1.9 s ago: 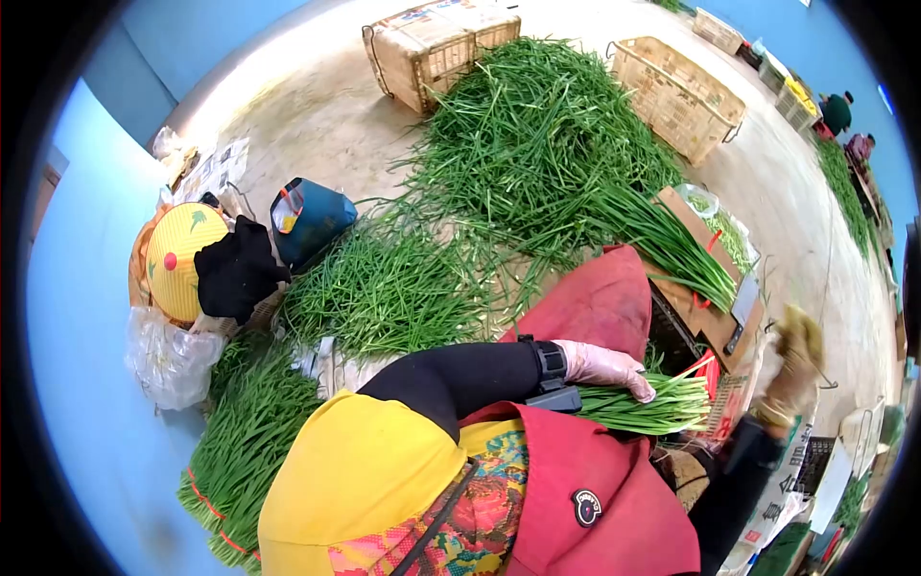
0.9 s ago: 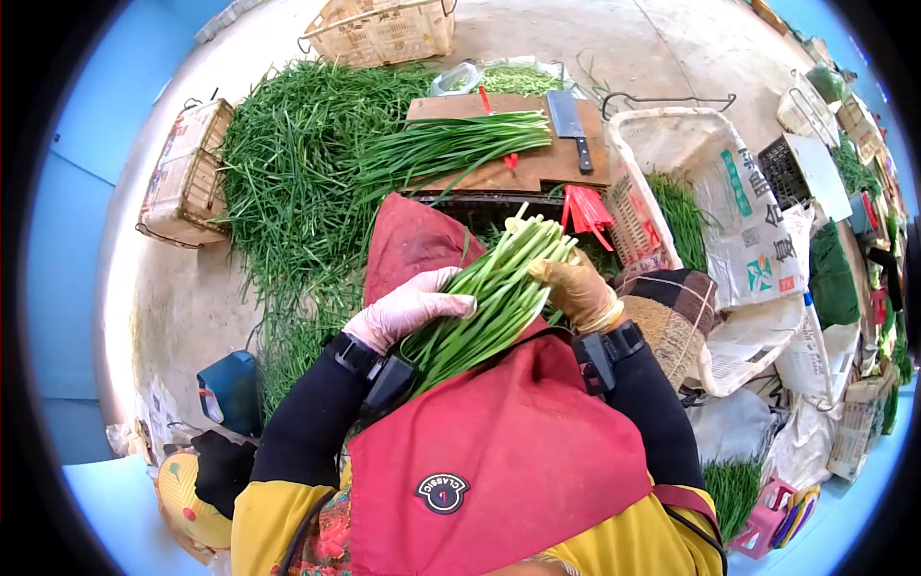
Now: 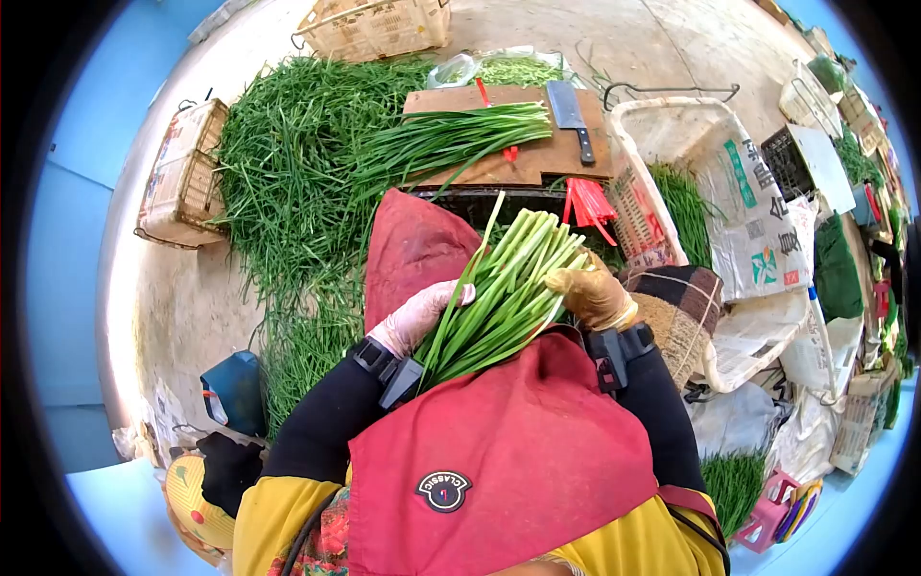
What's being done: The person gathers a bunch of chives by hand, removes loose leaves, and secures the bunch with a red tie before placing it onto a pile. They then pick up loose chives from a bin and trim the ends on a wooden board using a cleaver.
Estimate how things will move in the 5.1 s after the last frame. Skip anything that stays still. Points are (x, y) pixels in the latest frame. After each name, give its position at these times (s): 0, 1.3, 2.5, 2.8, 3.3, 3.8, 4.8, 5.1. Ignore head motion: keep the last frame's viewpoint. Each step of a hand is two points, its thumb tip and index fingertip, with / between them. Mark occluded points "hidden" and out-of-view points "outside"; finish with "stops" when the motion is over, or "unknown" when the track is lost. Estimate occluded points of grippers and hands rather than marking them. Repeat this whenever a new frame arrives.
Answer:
bunch of green chives: (497, 295) (486, 302) (504, 306) (502, 310) (643, 257) (642, 272) (665, 266) (664, 252)
left hand: (474, 283)/(499, 285) (486, 308)/(502, 282) (493, 317)/(522, 304) (491, 317)/(519, 308) (384, 287)/(395, 277) (347, 306)/(353, 304) (474, 274)/(473, 273) (399, 250)/(404, 250)
right hand: (556, 271)/(534, 224) (537, 295)/(524, 274) (551, 260)/(505, 220) (534, 255)/(507, 227) (808, 250)/(812, 215) (770, 242)/(771, 219) (742, 221)/(743, 203) (765, 226)/(763, 212)

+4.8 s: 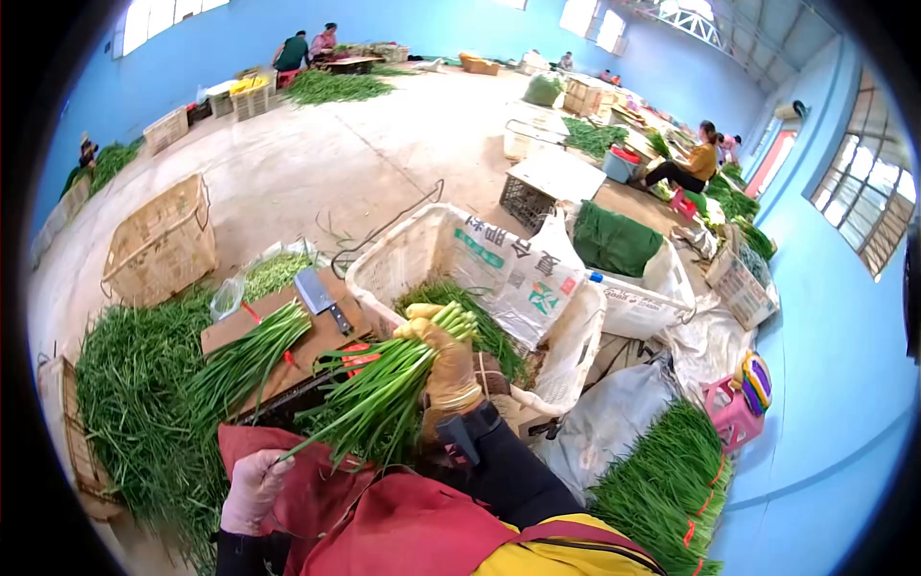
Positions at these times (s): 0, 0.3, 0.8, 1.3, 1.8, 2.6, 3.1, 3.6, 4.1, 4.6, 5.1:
bunch of green chives: (386, 386) (388, 376) (445, 365) (297, 423) (301, 427) (416, 355) (378, 347) (338, 431) (348, 389) (395, 446) (333, 424)
left hand: (289, 460)/(290, 460) (238, 465)/(242, 464) (233, 463)/(240, 457) (271, 424)/(270, 417) (234, 407)/(239, 403) outside (193, 532)/(160, 495) (311, 416)/(347, 378) (337, 460)/(352, 399) (282, 471)/(288, 471) (325, 468)/(299, 333)
right hand: (419, 318)/(416, 305) (450, 301)/(446, 292) (457, 307)/(456, 293) (298, 434)/(292, 426) (305, 434)/(305, 425) (447, 277)/(437, 262) (453, 258)/(450, 237) (395, 297)/(388, 259) (386, 279)/(380, 262) (584, 287)/(576, 303) (387, 339)/(388, 305)

